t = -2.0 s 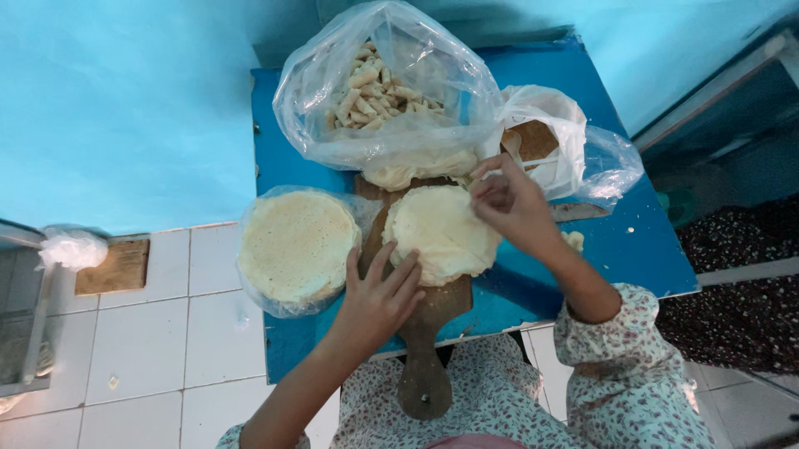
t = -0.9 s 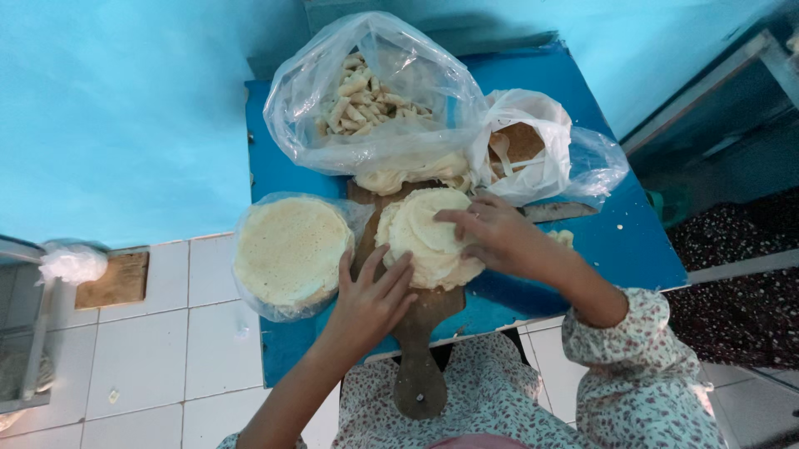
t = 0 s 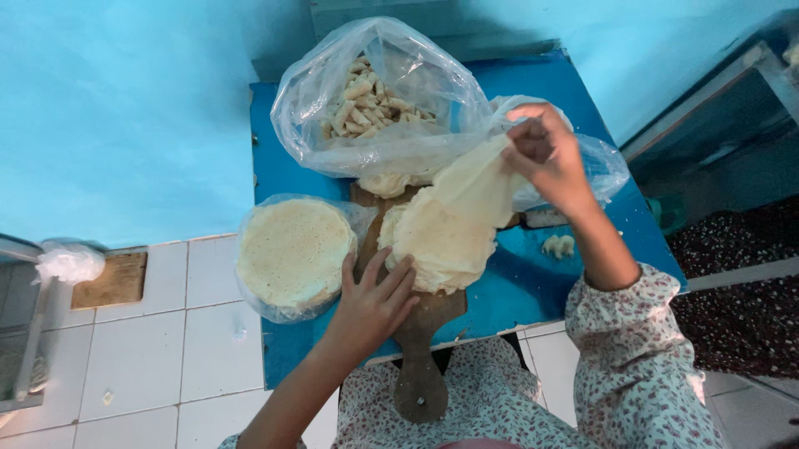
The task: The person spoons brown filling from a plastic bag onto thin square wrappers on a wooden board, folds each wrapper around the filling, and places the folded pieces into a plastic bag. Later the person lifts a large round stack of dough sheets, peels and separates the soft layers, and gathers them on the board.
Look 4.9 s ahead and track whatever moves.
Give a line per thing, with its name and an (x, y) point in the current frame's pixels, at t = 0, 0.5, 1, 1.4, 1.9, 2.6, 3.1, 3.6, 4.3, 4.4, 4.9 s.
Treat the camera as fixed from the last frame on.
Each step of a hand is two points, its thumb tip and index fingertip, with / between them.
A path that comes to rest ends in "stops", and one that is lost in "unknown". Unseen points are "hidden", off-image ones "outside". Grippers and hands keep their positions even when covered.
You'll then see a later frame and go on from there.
thin round dough sheet: (466, 203) (549, 173) (403, 309) (280, 213) (293, 245) (295, 245) (295, 245) (295, 245) (295, 245) (295, 245) hidden
thin round dough sheet: hidden (436, 232) (436, 232) (436, 232) (436, 232) (430, 238) (457, 217) (485, 209) (418, 322) (378, 261) (294, 240)
left hand: (413, 300)/(408, 271) (419, 298)/(414, 270) (378, 310)/(367, 300) (260, 250)/(274, 236) (273, 292)/(280, 276) (434, 313)/(430, 271) (430, 315)/(424, 274) (425, 313)/(420, 275) (388, 293)/(385, 281) (338, 263)/(335, 256) (275, 290)/(285, 277)
right hand: (506, 152)/(513, 115) (549, 161)/(571, 112) (430, 274)/(404, 241) (334, 226)/(318, 208) (362, 269)/(336, 247) (442, 247)/(432, 216) (514, 174)/(518, 140) (570, 132)/(588, 100) (432, 261)/(410, 227) (392, 216)/(376, 180) (350, 257)/(327, 238)

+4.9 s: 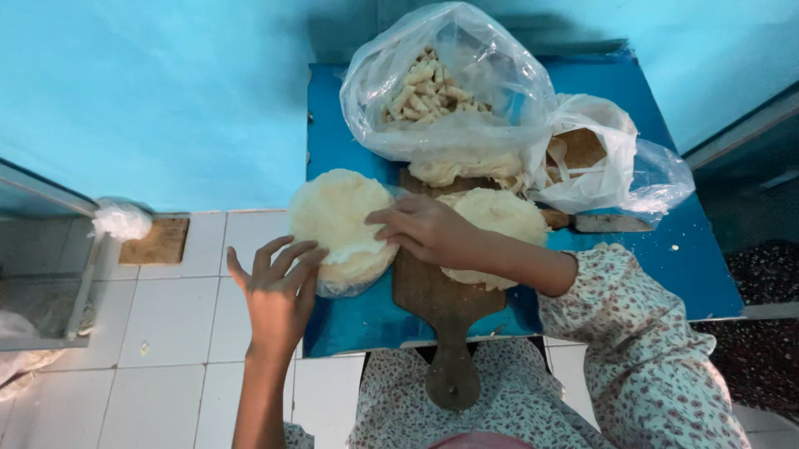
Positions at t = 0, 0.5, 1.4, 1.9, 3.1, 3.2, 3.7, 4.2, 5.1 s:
thin round dough sheet: (492, 227) (492, 227) (498, 234) (492, 235) (488, 339) (447, 333) (331, 214) (348, 234) (348, 234)
thin round dough sheet: hidden hidden hidden hidden (479, 228) (479, 228) (479, 228) (479, 228) (531, 293)
left hand: (314, 266)/(324, 254) (323, 288)/(336, 265) (456, 298)/(452, 273) (467, 297)/(462, 259) (465, 333)/(451, 257) (437, 318)/(437, 290) (308, 243)/(319, 230) (307, 283)/(320, 256) (464, 289)/(455, 236)
right hand: (389, 242)/(369, 221) (468, 270)/(451, 233) (521, 211)/(517, 183) (495, 226)/(493, 191) (494, 295)/(475, 258) (461, 278)/(443, 245) (384, 213)/(372, 202) (453, 257)/(439, 223) (531, 254)/(513, 205)

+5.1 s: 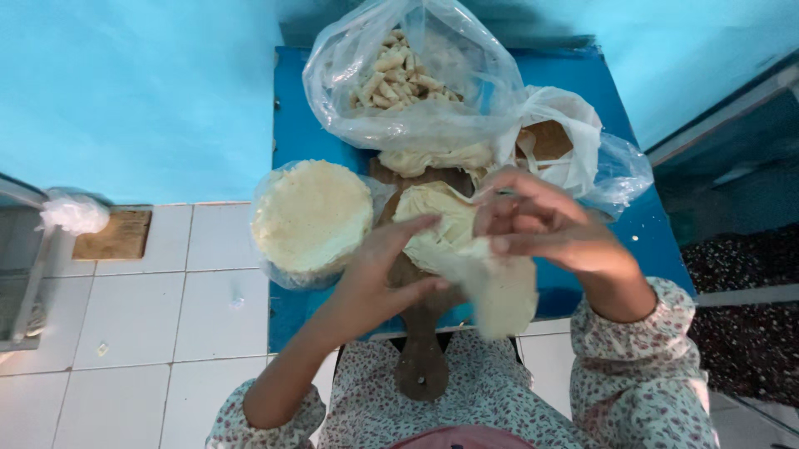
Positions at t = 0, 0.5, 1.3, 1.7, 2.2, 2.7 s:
thin round dough sheet: (497, 282) (298, 178) (303, 209) (305, 209) (309, 206) (307, 200)
left hand: (435, 281)/(426, 228) (271, 213)/(283, 199) (351, 278)/(329, 235) (325, 251)/(326, 242) (317, 247)/(317, 235) (310, 233)/(309, 221)
right hand: (501, 246)/(484, 197) (360, 192)/(357, 178) (358, 245)/(326, 204) (361, 253)/(323, 215) (356, 259)/(328, 246) (354, 235)/(345, 204)

